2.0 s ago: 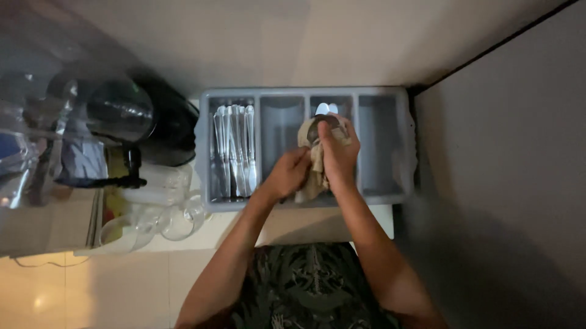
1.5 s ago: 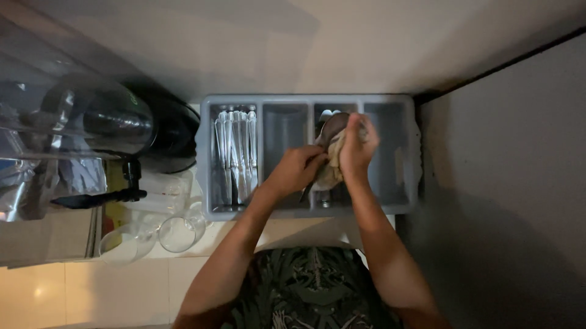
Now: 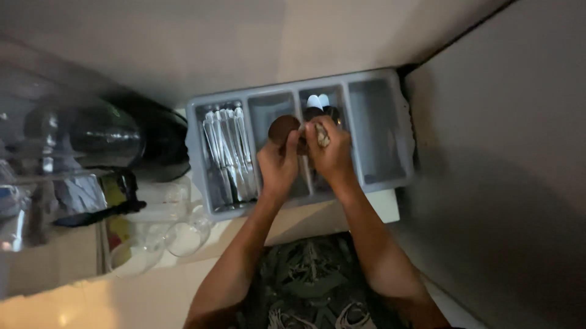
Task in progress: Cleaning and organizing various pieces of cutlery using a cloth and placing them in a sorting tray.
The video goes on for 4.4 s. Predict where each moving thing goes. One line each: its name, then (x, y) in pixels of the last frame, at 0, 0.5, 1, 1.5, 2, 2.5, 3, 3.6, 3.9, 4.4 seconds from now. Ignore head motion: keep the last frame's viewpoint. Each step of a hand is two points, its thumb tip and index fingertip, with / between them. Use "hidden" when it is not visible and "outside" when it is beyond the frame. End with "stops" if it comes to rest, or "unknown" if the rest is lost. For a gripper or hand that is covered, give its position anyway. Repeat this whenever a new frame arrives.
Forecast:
beige wiping cloth: (320, 135) (323, 192) (326, 244) (255, 291) (206, 316) (174, 328) (175, 327) outside outside outside
large metal serving spoon: (287, 135) (295, 190) (303, 268) outside outside outside outside outside outside outside
left hand: (294, 133)/(295, 131) (296, 174)/(293, 187) (306, 234)/(308, 229) (231, 278)/(238, 278) (181, 315)/(185, 306) outside/(195, 328) outside outside outside outside
right hand: (310, 123)/(313, 123) (340, 158)/(331, 161) (336, 213)/(326, 208) (253, 260)/(246, 253) (193, 292)/(185, 283) (178, 325)/(164, 304) outside/(158, 326) outside outside (184, 315)/(180, 306)

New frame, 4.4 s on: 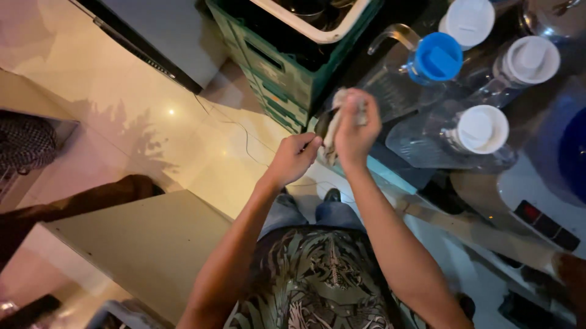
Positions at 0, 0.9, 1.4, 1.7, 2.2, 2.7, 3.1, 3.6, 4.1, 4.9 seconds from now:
beige wiping cloth: (335, 123) (371, 118) (394, 130) (393, 135) (400, 135) (407, 137) (419, 142) (439, 160) (432, 168) (409, 168)
large metal serving spoon: (314, 137) (333, 101) (365, 83) (346, 80) (345, 70) (364, 85) stops
black fabric bundle with logo: hidden (383, 134) (383, 134) (383, 134) (383, 134) (396, 151) (399, 156) (431, 163) (433, 194) (377, 183)
left hand: (319, 139)/(319, 150) (321, 110)/(332, 117) (352, 100)/(354, 105) (338, 93)/(338, 93) (338, 90)/(330, 90) (353, 199)/(369, 159) (359, 191)/(379, 151) (396, 165)/(402, 134) (399, 138)/(406, 144) (373, 169)/(363, 157)
right hand: (349, 99)/(347, 95) (396, 80)/(395, 77) (423, 89)/(417, 78) (422, 87)/(417, 77) (420, 90)/(418, 82) (424, 104)/(425, 91) (431, 116)/(435, 105) (475, 139)/(480, 128) (422, 166)/(451, 145) (389, 162)/(408, 147)

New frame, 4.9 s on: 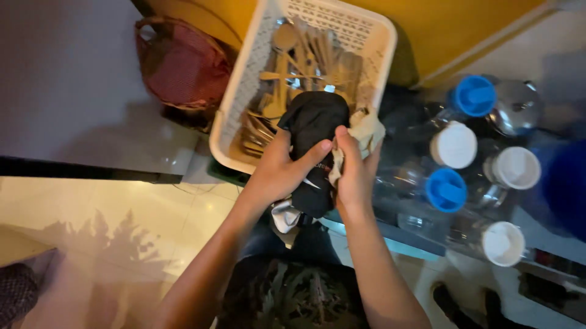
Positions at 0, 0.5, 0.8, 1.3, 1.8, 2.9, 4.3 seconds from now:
beige wiping cloth: (363, 135) (290, 91) (244, 54) (191, 32) (231, 57) (232, 76) (272, 4)
black fabric bundle with logo: (311, 151) (208, 92) (170, 51) (131, 20) (184, 20) (209, 35) outside
left hand: (327, 145)/(318, 137) (238, 99)/(221, 83) (191, 54)/(175, 37) (151, 26)/(131, 3) (201, 42)/(190, 26) (210, 58)/(211, 45) outside
right hand: (342, 134)/(358, 115) (282, 89)/(300, 73) (223, 60)/(247, 28) (173, 36)/(198, 4) (219, 61)/(238, 44) (221, 74)/(238, 65) (246, 3)/outside

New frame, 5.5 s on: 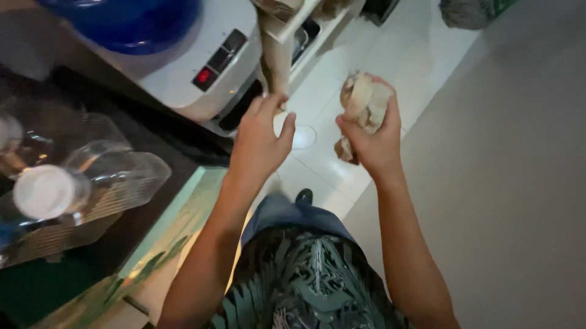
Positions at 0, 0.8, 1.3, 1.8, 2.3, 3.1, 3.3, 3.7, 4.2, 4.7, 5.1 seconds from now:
beige wiping cloth: (363, 108) (365, 70) (372, 10) outside outside outside outside outside outside outside (417, 26)
clear wine glass: hidden (307, 19) (307, 19) (358, 20) (413, 16) outside outside outside stops
clear wine glass: hidden outside outside (363, 23) (419, 1) outside outside outside outside outside (373, 49)
left hand: (292, 115)/(285, 97) (284, 80)/(272, 55) (330, 70)/(284, 24) (341, 48)/(292, 16) (376, 52)/(337, 19) outside outside outside outside outside (385, 37)/(334, 38)
right hand: (338, 122)/(365, 83) (337, 89)/(364, 39) (354, 33)/outside (365, 11)/outside outside outside outside outside outside outside (428, 78)/outside

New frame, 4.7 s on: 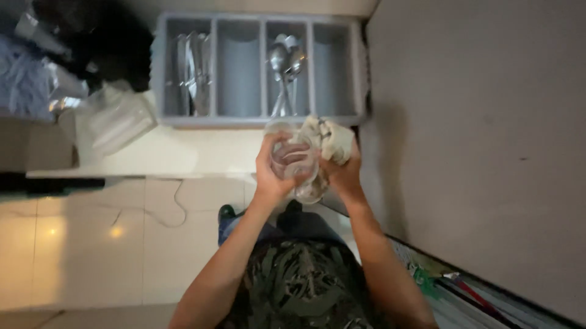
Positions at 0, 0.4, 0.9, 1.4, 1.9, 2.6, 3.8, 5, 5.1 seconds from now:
beige wiping cloth: (331, 140) (250, 158) (221, 151) (237, 144) (257, 144) (222, 152) (259, 156) (239, 159) (250, 159)
clear wine glass: (296, 164) (219, 155) (189, 164) (220, 179) (225, 175) (205, 170) (221, 167) (215, 172) (218, 175)
left hand: (308, 175)/(289, 137) (235, 154)/(212, 137) (210, 157)/(185, 141) (233, 154)/(236, 143) (246, 195)/(247, 160) (230, 186)/(214, 149) (237, 189)/(224, 146) (233, 188)/(217, 150) (234, 195)/(221, 154)
right hand: (318, 153)/(330, 131) (244, 193)/(258, 142) (228, 173)/(222, 150) (234, 162)/(235, 145) (238, 143)/(246, 154) (237, 162)/(235, 154) (271, 144)/(273, 144) (251, 157)/(246, 159) (264, 147)/(258, 145)

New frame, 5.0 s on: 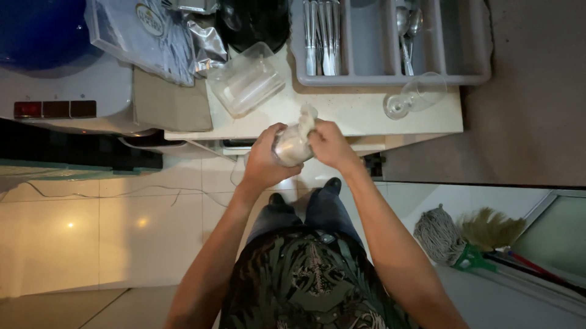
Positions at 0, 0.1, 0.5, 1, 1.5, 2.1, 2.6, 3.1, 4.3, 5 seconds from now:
beige wiping cloth: (299, 137) (308, 137) (338, 109) (306, 107) (290, 120) (276, 124) (311, 98) (353, 90) outside outside
clear wine glass: (287, 148) (287, 151) (283, 144) (291, 159) (281, 161) (274, 160) (285, 154) (309, 112) (349, 17) (342, 18)
left hand: (299, 166)/(285, 125) (299, 172)/(286, 131) (284, 146)/(284, 127) (295, 133)/(302, 136) (279, 122)/(288, 124) (259, 116)/(286, 122) (270, 129)/(298, 127) (317, 88)/(313, 82) (371, 13)/(320, 3) (355, 37)/(322, 11)
right hand: (311, 135)/(306, 137) (323, 125)/(317, 123) (364, 102)/(355, 91) (295, 127)/(302, 107) (282, 127)/(302, 119) (274, 104)/(289, 108) (345, 90)/(334, 84) (362, 70)/(363, 60) outside outside

